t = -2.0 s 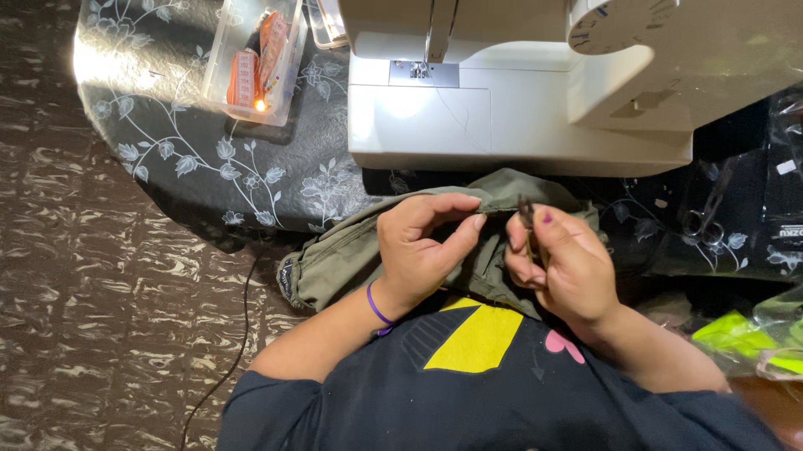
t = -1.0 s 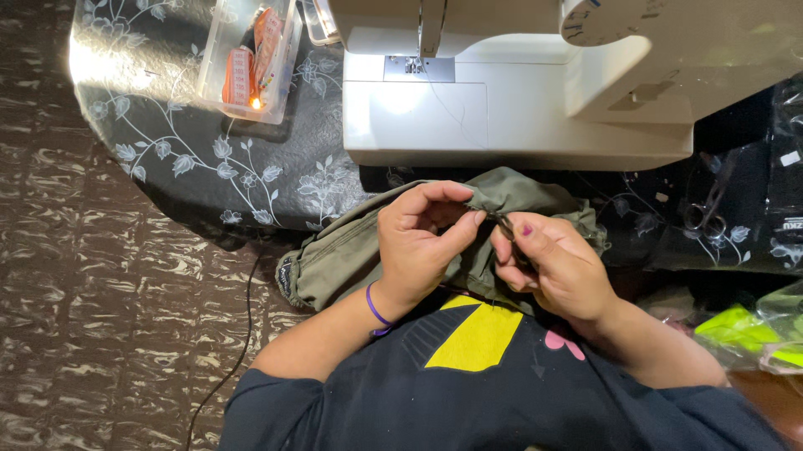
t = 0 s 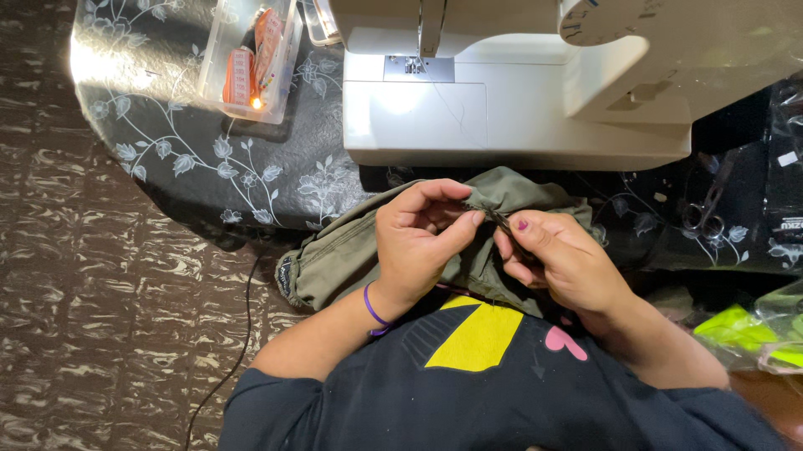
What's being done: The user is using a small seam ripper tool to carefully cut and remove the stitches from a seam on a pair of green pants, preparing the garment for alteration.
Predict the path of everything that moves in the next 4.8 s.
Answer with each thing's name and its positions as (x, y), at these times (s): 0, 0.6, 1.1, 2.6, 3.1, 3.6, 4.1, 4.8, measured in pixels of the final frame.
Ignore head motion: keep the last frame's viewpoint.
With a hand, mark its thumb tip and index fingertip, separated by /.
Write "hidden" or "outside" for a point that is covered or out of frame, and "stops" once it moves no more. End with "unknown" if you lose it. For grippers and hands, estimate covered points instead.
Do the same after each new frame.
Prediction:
yellow-handled thread snips: (503, 224) (532, 231) (513, 217) (509, 220) (540, 217) (502, 215) (517, 210) (505, 213)
left hand: (478, 212)/(463, 190) (476, 212)/(463, 193) (459, 192)/(450, 190) (472, 207)/(460, 196) stops
right hand: (515, 220)/(499, 260) (544, 225)/(524, 266) (518, 203)/(517, 245) (492, 202)/(481, 197) (518, 202)/(504, 199) (494, 197)/(481, 192) (501, 199)/(488, 187) (503, 206)/(490, 197)

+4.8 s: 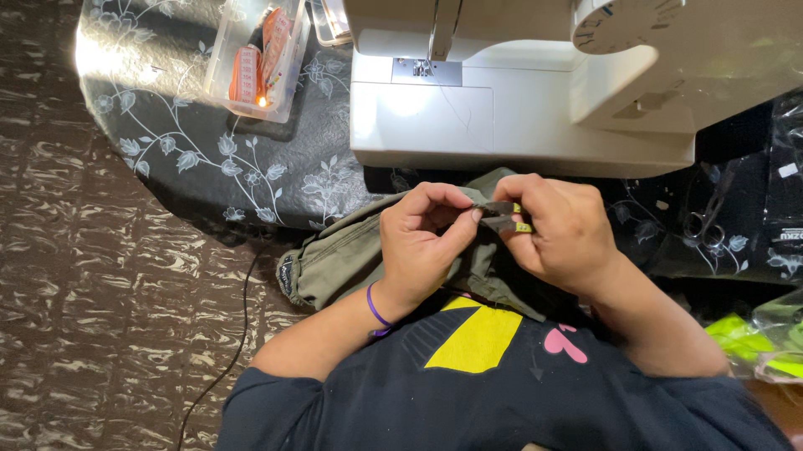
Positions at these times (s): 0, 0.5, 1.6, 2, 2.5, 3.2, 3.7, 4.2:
yellow-handled thread snips: (511, 218) (512, 221) (586, 182) (525, 231) (563, 182) (506, 232) (501, 227) (514, 236)
left hand: (477, 210)/(469, 203) (476, 209)/(467, 203) (476, 200)/(485, 195) (473, 196)/(476, 190) (467, 203)/(479, 198) (469, 211)/(482, 203) (469, 211)/(483, 201) (473, 215)/(487, 207)
right hand: (509, 211)/(496, 202) (504, 209)/(490, 196) (551, 175)/(540, 179) (511, 214)/(510, 194) (527, 169)/(524, 182) (500, 228)/(524, 226) (499, 226)/(527, 231) (501, 237)/(508, 243)

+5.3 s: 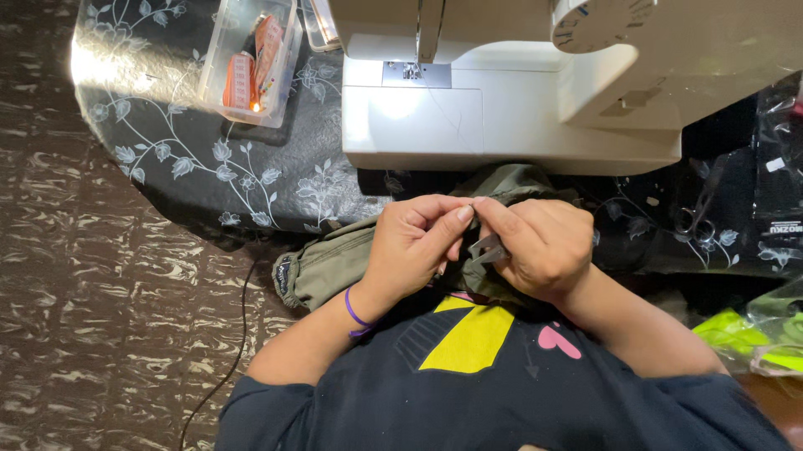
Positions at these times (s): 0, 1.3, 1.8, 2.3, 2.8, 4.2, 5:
olive green pants: (473, 261) (465, 246) (462, 248) (459, 248) (464, 253) (466, 259) (472, 263)
yellow-handled thread snips: (489, 249) (570, 185) (545, 195) (565, 207) (571, 216) (531, 215) (543, 221)
left hand: (465, 210)/(478, 204) (444, 211)/(448, 206) (442, 217)/(446, 212) (442, 239)/(431, 229) (454, 246)/(434, 237) (453, 242)/(462, 238) (475, 238)/(469, 220)
right hand: (483, 218)/(479, 205) (529, 193)/(523, 192) (501, 196)/(506, 186) (522, 202)/(525, 208) (524, 210)/(529, 215) (495, 224)/(501, 239) (487, 239)/(494, 229)

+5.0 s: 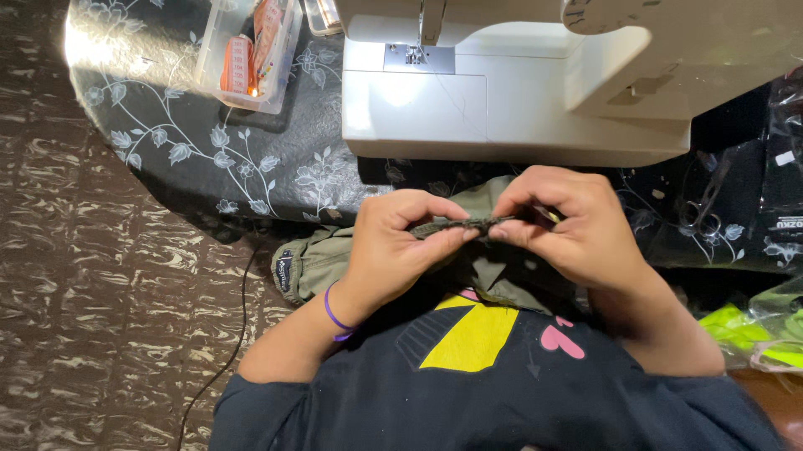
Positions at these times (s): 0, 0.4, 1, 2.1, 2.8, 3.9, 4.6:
olive green pants: (472, 254) (467, 243) (456, 223) (447, 211) (450, 213) (450, 220) (450, 220)
yellow-handled thread snips: (546, 213) (547, 251) (484, 244) (476, 231) (486, 237) stops
left hand: (475, 230)/(470, 210) (451, 229)/(446, 244) (451, 231)/(441, 247) (457, 226)/(448, 238) (454, 223)/(444, 242) (445, 236)/(437, 251) (445, 237)/(440, 252)
right hand: (488, 230)/(495, 221) (502, 221)/(504, 225) (480, 259)/(508, 274) (490, 217)/(479, 268) (493, 221)/(478, 262) (491, 231)/(485, 276) (488, 226)/(485, 273)

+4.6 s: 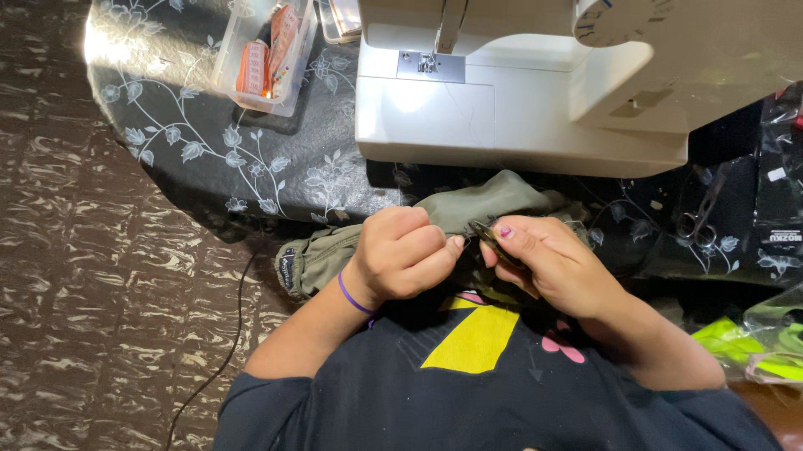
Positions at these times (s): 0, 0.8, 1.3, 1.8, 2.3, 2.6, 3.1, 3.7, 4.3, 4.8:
olive green pants: (459, 220) (461, 223) (465, 229) (467, 224) (470, 225) (474, 229) (466, 225) (473, 244) stops
yellow-handled thread snips: (491, 241) (500, 256) (533, 239) (498, 241) (500, 240) (545, 232) (505, 253) (637, 211) (525, 250) (555, 200)
left hand: (455, 236)/(448, 252) (458, 233)/(449, 248) (456, 238)/(455, 247) (453, 247)/(466, 242) (463, 246)/(467, 246) (463, 244)/(467, 245) (463, 246)/(469, 245) (451, 230)/(457, 230) (455, 233)/(459, 235) (455, 240)/(462, 239)
right hand: (496, 227)/(491, 274) (490, 237)/(480, 222) (503, 235)/(493, 236) (506, 247)/(505, 276) (506, 244)/(513, 275) (522, 235)/(515, 250) (494, 243)/(489, 229) (592, 234)/(577, 235) (501, 233)/(487, 226) (515, 218)/(509, 223)

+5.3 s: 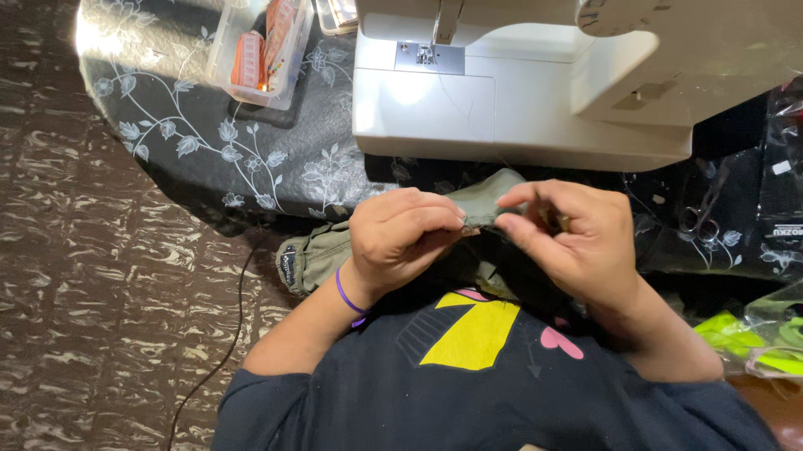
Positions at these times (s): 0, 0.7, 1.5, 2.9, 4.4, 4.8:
yellow-handled thread snips: (555, 219) (519, 193) (517, 184) (490, 220) (518, 234) (510, 228)
left hand: (466, 226)/(465, 226) (466, 214)/(488, 217) (446, 216)/(450, 227) (459, 210)/(467, 205) stops
right hand: (505, 216)/(507, 205) (493, 212)/(492, 227) (484, 198)/(487, 212) (503, 216)/(488, 252) (529, 209)/(514, 256) (519, 203)/(506, 246)

